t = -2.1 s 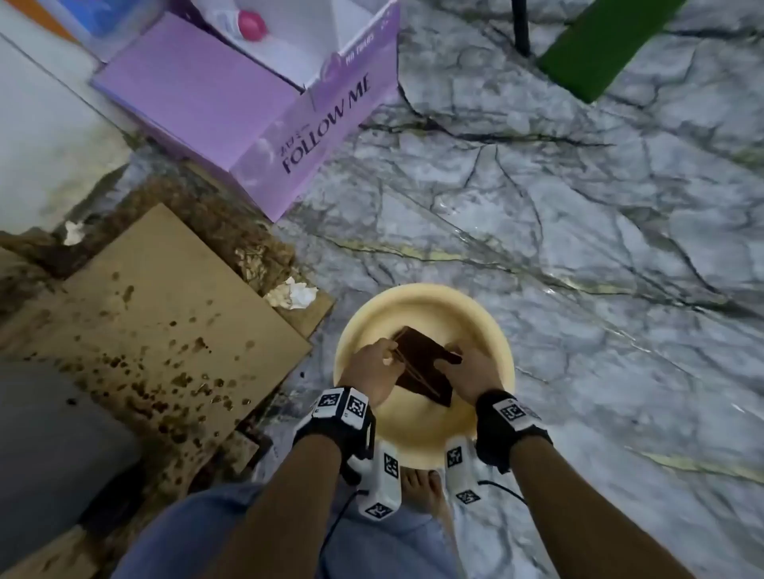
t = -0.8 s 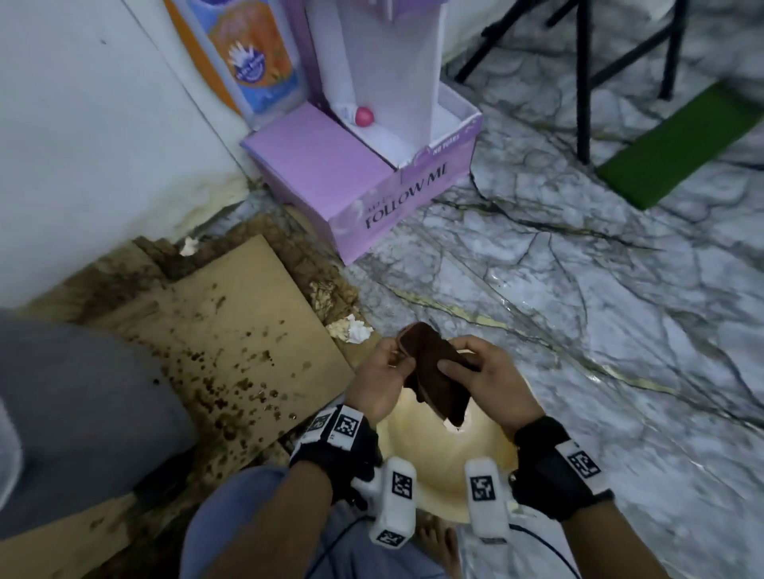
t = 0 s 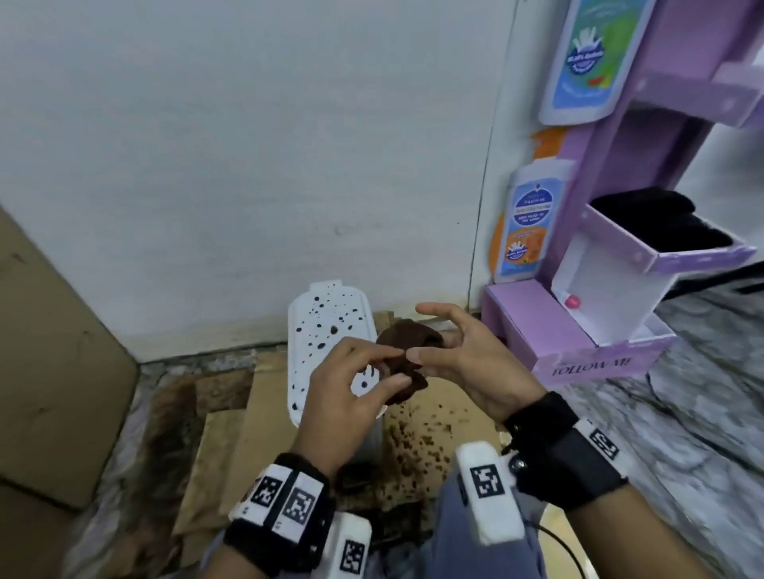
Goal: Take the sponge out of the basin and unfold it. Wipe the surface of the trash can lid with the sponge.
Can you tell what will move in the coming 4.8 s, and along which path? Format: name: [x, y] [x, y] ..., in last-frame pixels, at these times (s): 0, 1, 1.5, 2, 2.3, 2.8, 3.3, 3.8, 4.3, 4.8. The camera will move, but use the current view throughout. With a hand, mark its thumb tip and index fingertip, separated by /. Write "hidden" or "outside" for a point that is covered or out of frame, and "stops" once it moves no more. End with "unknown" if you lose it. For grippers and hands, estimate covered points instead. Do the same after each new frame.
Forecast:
dark brown sponge cloth: [406, 353] [384, 385] [360, 398] [341, 406] [351, 372] [344, 363] [346, 366] [347, 343] stops
left hand: [407, 375]/[402, 356] [379, 401]/[373, 370] [326, 372]/[332, 365] [323, 372]/[326, 360] [329, 352]/[333, 340] [287, 351]/[280, 337] [303, 347]/[288, 340] [307, 355]/[299, 342] [309, 354]/[295, 344] [309, 338]/[298, 328]
right hand: [408, 354]/[412, 311] [396, 334]/[403, 333] [388, 358]/[394, 354] [360, 372]/[354, 364] [362, 338]/[358, 338] [336, 359]/[340, 334] [333, 372]/[335, 338] [334, 347]/[335, 320] [332, 341]/[335, 314] [339, 345]/[339, 318]

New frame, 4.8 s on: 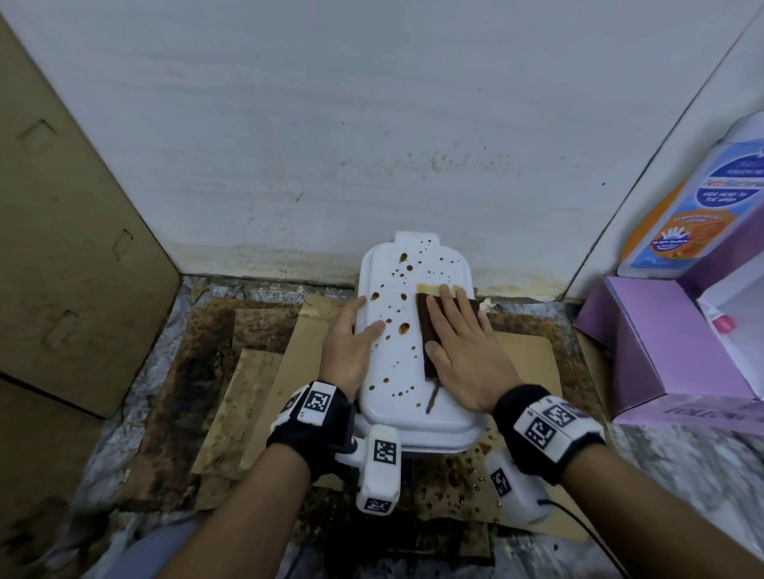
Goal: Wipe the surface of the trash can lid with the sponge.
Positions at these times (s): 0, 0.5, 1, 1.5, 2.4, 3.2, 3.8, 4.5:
dark brown sponge cloth: [442, 332] [437, 321] [435, 281] [437, 272] [433, 272] [415, 293] [411, 287] [405, 245]
right hand: [429, 338]/[431, 295] [423, 332]/[425, 288] [421, 289]/[422, 251] [423, 278]/[423, 241] [420, 282]/[417, 244] [407, 306]/[395, 265] [405, 299]/[393, 260] [411, 252]/[399, 228]

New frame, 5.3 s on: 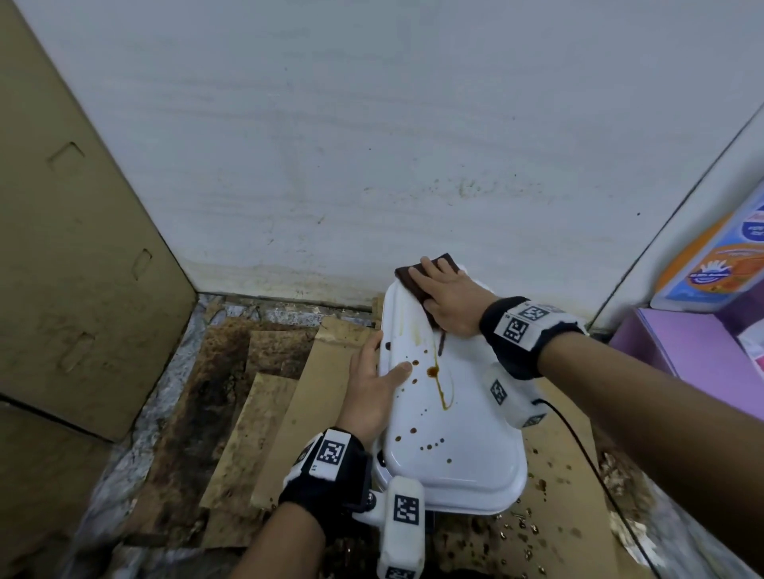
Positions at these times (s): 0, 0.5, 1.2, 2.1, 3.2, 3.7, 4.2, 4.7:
dark brown sponge cloth: [429, 284] [426, 310] [429, 344] [439, 424] [418, 451] [436, 446] [405, 429] [403, 413]
left hand: [410, 357]/[388, 326] [413, 361]/[392, 329] [407, 362]/[399, 336] [393, 410]/[395, 387] [374, 413]/[401, 424] [380, 412]/[401, 421] [362, 417]/[387, 417] [358, 420]/[384, 425]
right hand: [431, 299]/[413, 267] [431, 326]/[409, 288] [430, 367]/[412, 321] [438, 457]/[418, 392] [399, 499]/[396, 417] [424, 483]/[418, 404] [385, 473]/[392, 418] [379, 442]/[385, 386]

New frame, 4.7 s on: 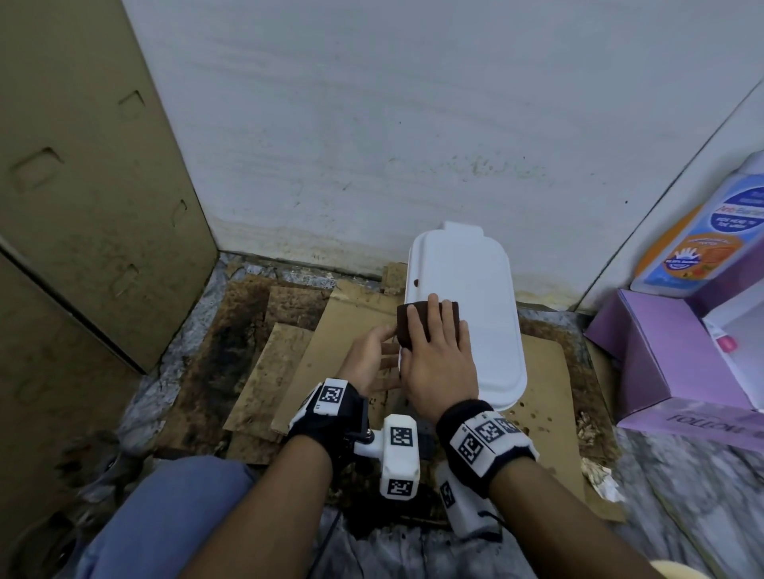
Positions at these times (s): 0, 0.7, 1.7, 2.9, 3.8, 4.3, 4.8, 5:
dark brown sponge cloth: [426, 326] [430, 303] [437, 321] [430, 302] [421, 331] [422, 305] [424, 276] [423, 263]
left hand: [389, 329]/[412, 332] [382, 327]/[412, 331] [390, 320]/[414, 328] [385, 311]/[413, 320] [379, 318]/[407, 322] [381, 312]/[407, 320] stops
right hand: [406, 346]/[412, 306] [410, 323]/[418, 280] [423, 337]/[431, 294] [404, 330]/[418, 292] [411, 352]/[407, 317] [409, 326]/[411, 287] [411, 297]/[414, 262] [412, 283]/[415, 252]

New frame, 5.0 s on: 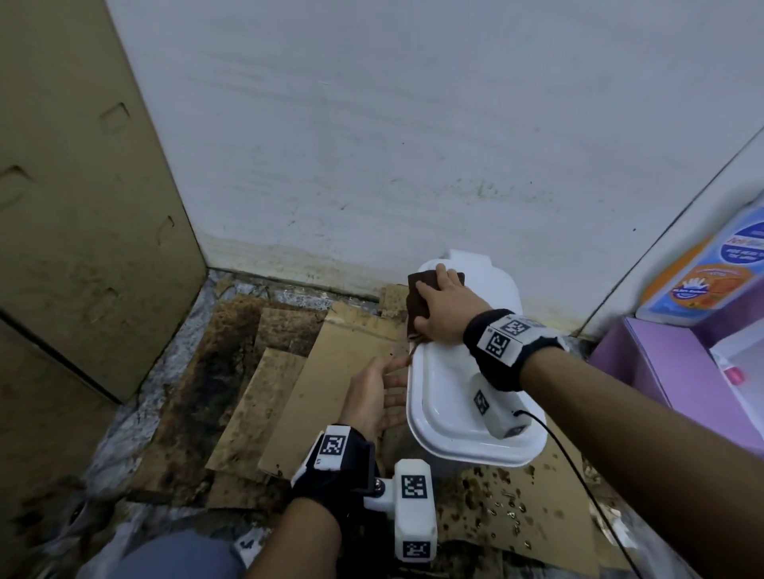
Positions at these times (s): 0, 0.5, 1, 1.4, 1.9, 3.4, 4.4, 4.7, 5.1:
dark brown sponge cloth: [429, 297] [427, 354] [428, 296] [428, 336] [423, 314] [437, 374] [448, 414] [479, 417] [427, 407]
left hand: [387, 356]/[417, 361] [390, 358]/[415, 363] [411, 384]/[414, 362] [405, 381]/[416, 365] [387, 363]/[415, 369] [384, 384]/[412, 399] [410, 401]/[414, 390] [410, 414]/[406, 390] [392, 418]/[411, 399]
right hand: [416, 320]/[419, 285] [415, 376]/[416, 331] [418, 318]/[419, 282] [418, 358]/[416, 314] [413, 337]/[414, 304] [432, 386]/[462, 358] [456, 450]/[436, 393] [485, 453]/[466, 396] [427, 441]/[419, 389]

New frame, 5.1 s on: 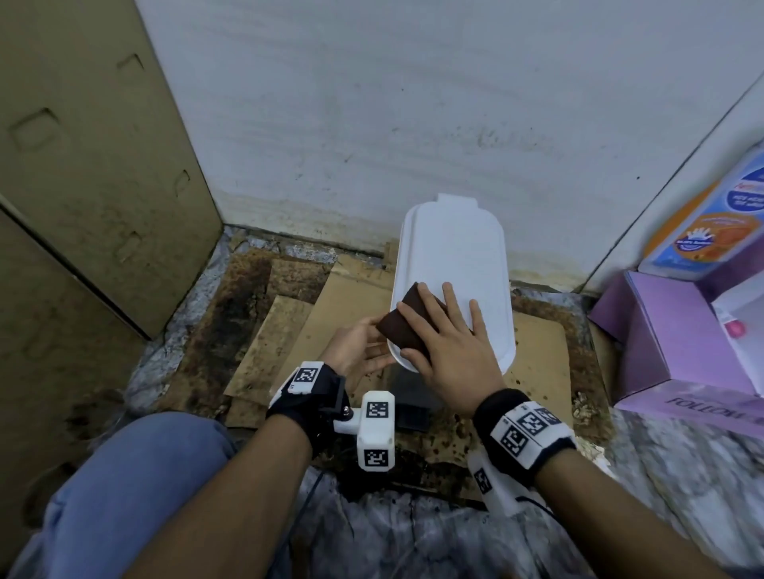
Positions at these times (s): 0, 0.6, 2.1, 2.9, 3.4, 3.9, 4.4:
dark brown sponge cloth: [408, 322] [398, 295] [406, 294] [402, 313] [401, 271] [408, 345] [506, 323]
left hand: [379, 334]/[397, 320] [360, 307]/[392, 319] [366, 288]/[399, 307] [342, 288]/[393, 317] [341, 285]/[380, 320] [348, 284]/[365, 314] [416, 292]/[402, 277]
right hand: [406, 349]/[402, 308] [391, 321]/[397, 286] [397, 321]/[404, 278] [406, 363]/[398, 330] [392, 278]/[400, 274] [418, 369]/[396, 367] [509, 315]/[500, 292]

